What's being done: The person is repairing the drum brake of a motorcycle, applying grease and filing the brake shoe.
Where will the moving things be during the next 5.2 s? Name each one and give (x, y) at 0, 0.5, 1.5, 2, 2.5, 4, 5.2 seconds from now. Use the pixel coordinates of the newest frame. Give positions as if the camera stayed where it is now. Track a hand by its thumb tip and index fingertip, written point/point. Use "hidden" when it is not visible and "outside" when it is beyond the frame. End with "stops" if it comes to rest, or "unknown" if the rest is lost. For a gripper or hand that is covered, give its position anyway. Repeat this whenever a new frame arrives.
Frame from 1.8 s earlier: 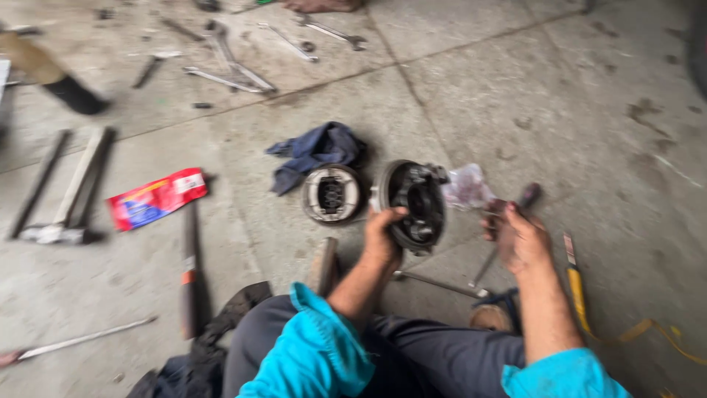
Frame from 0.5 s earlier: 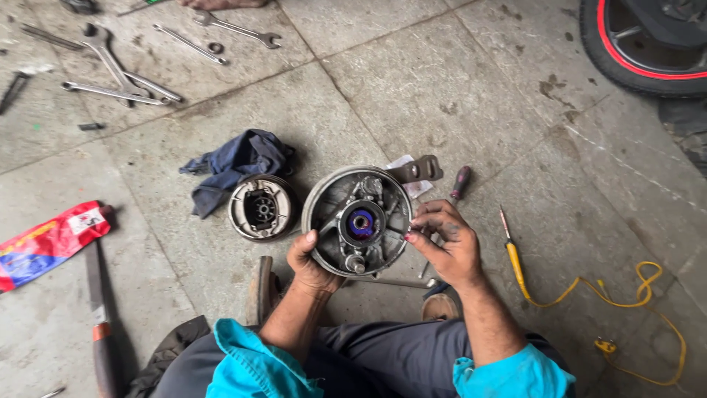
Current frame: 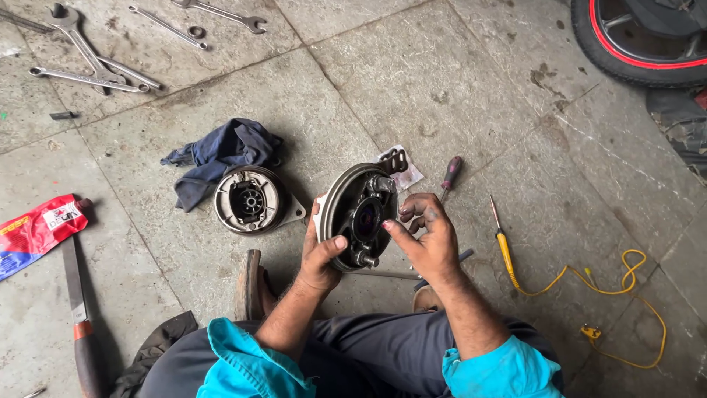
round metal brake backing plate with lever arm and purple centre: (360, 218) (364, 222) (330, 207) (335, 207) (346, 219) (346, 211) (341, 200)
left hand: (339, 240)/(337, 187) (366, 251)/(349, 201) (312, 206)/(312, 179) (306, 215)/(323, 194) (295, 224)/(326, 196) (309, 212)/(337, 195) (305, 213)/(334, 195)
right hand: (389, 225)/(404, 211) (386, 236)/(397, 208) (385, 235)/(371, 226) (406, 220)/(395, 209) (448, 200)/(449, 194) (452, 199)/(455, 194) (309, 119)/(320, 83)

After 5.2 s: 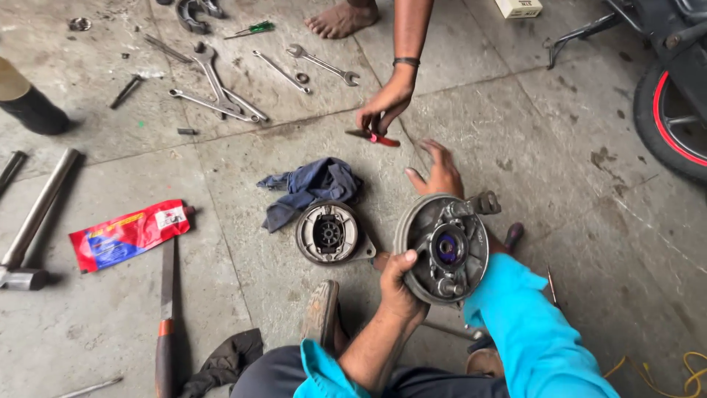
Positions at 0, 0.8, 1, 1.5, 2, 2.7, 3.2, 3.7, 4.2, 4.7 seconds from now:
round metal brake backing plate with lever arm and purple centre: (444, 249) (435, 245) (437, 248) (445, 251) (459, 254) (463, 263) (471, 271) (473, 267) (470, 257) (471, 258)
red-handled needle-nose pliers: (373, 137) (558, 245) (615, 275) (608, 292) (597, 287) (521, 283) (521, 289) (532, 290) (538, 285) (548, 292)
left hand: (411, 254)/(433, 242) (394, 252)/(424, 231) (396, 249)/(423, 229) (404, 250)/(426, 231) (415, 244)/(444, 231) (431, 243)/(454, 243) (444, 249)/(466, 250) (452, 263)/(464, 228) (446, 261)/(445, 221) (438, 266)/(451, 230)
right hand: (407, 171)/(424, 143) (577, 266)/(558, 263) (643, 323)/(614, 316) (611, 342)/(599, 326) (622, 315)/(603, 279) (553, 329)/(539, 288) (553, 333)/(544, 284) (563, 349)/(568, 304) (548, 349)/(551, 301) (539, 345)/(557, 317)

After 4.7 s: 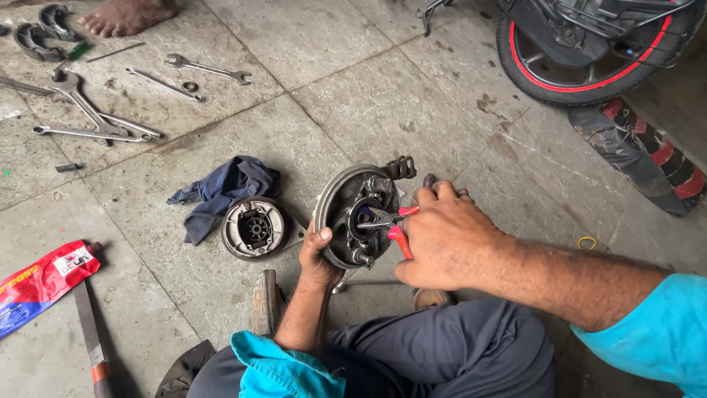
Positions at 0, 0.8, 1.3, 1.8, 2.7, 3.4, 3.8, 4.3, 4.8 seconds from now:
round metal brake backing plate with lever arm and purple centre: (358, 217) (358, 215) (356, 214) (359, 216) (364, 222) (364, 221) (363, 219) (361, 221) (370, 225)
red-handled needle-nose pliers: (399, 222) (405, 221) (407, 226) (408, 232) (413, 237) (411, 234) (408, 241) (461, 261) (439, 253)
left hand: (326, 232)/(339, 197) (327, 230)/(342, 198) (339, 239)/(332, 188) (353, 248)/(339, 195) (358, 255)/(344, 201) (342, 247)/(340, 196) (336, 245)/(336, 194) (310, 231)/(338, 202) (325, 238)/(351, 213)
right hand: (411, 270)/(425, 242) (420, 276)/(425, 237) (418, 280)/(428, 245) (417, 278)/(432, 245) (426, 275)/(443, 262) (424, 282)/(438, 255) (431, 285)/(433, 248) (506, 315)/(474, 298) (466, 304)/(458, 225)

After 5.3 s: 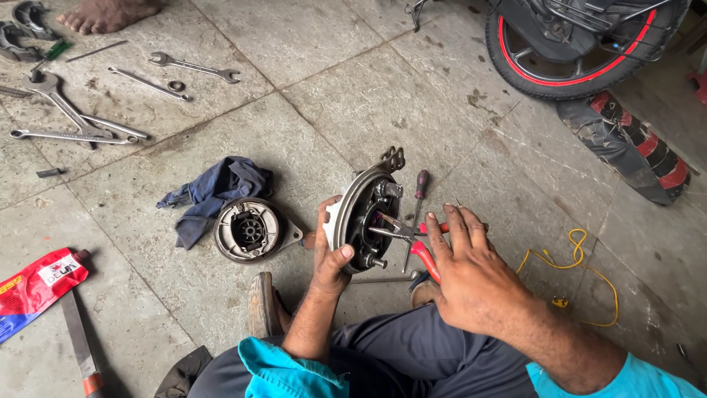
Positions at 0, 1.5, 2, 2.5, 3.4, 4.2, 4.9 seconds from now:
round metal brake backing plate with lever arm and purple centre: (363, 220) (375, 228) (371, 227) (358, 216) (372, 226) (378, 232) (379, 231)
red-handled needle-nose pliers: (418, 238) (417, 248) (418, 257) (409, 266) (419, 245) (421, 253) (424, 260)
left hand: (351, 248)/(341, 195) (360, 254)/(352, 204) (368, 261)/(355, 205) (332, 242)/(333, 195) (361, 252)/(349, 204) (384, 271)/(367, 213) (376, 277)/(365, 214)
right hand: (428, 290)/(433, 213) (433, 305)/(427, 270) (435, 310)/(428, 288) (436, 310)/(429, 300) (431, 294)/(430, 258) (437, 309)/(429, 271) (460, 258)/(437, 276)

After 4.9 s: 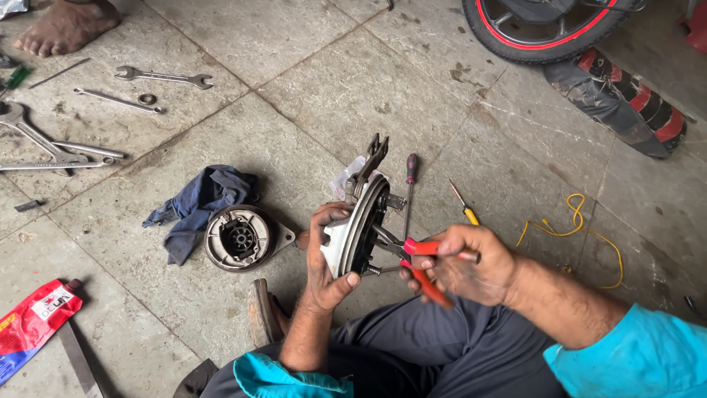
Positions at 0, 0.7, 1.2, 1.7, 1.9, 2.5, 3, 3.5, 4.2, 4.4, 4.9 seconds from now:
red-handled needle-nose pliers: (410, 253) (440, 234) (409, 228) (405, 231) (408, 234) (407, 245) (422, 243) (400, 217) (401, 225) (398, 229) (404, 231)
left hand: (360, 278)/(344, 213) (309, 241)/(331, 211) (318, 239)/(340, 213) (341, 248)/(328, 202) (345, 252)/(339, 200) (356, 264)/(341, 206) (310, 236)/(329, 213) (318, 230)/(341, 217) (323, 229)/(352, 215) (328, 230)/(354, 216) (334, 234)/(351, 215)
right hand: (446, 247)/(424, 268) (461, 291)/(442, 249) (437, 268)/(429, 221) (433, 277)/(428, 233) (427, 284)/(433, 244) (442, 244)/(434, 261) (454, 280)/(438, 257) (431, 249)/(425, 212) (437, 259)/(439, 237) (432, 263)/(435, 240) (431, 270)/(433, 233)

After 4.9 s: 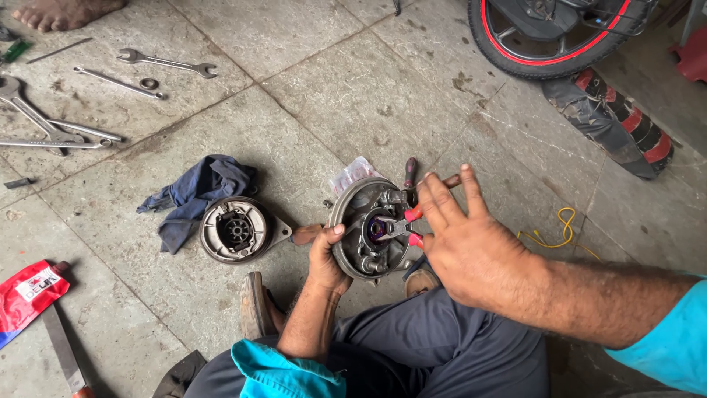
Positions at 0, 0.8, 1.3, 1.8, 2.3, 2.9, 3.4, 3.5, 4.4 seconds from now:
round metal brake backing plate with lever arm and purple centre: (371, 228) (373, 227) (368, 222) (344, 208) (332, 213) (318, 222) (319, 232) (317, 238) (320, 243)
red-handled needle-nose pliers: (412, 227) (421, 234) (416, 239) (472, 222) (386, 221) (377, 196) (387, 189) stops
left hand: (339, 228)/(355, 210) (348, 244)/(351, 199) (343, 237)/(345, 200) (296, 220)/(321, 190) (291, 222)/(313, 202) (289, 227)/(306, 215) (287, 226)/(296, 226) (284, 228)/(281, 232) (306, 244)/(284, 253)
right hand: (437, 266)/(440, 230) (429, 289)/(440, 263) (422, 270)/(435, 273) (502, 254)/(484, 254) (373, 237)/(380, 237) (358, 220)/(358, 211) (352, 208)/(349, 199) (349, 213)/(354, 196) (341, 247)/(352, 201)

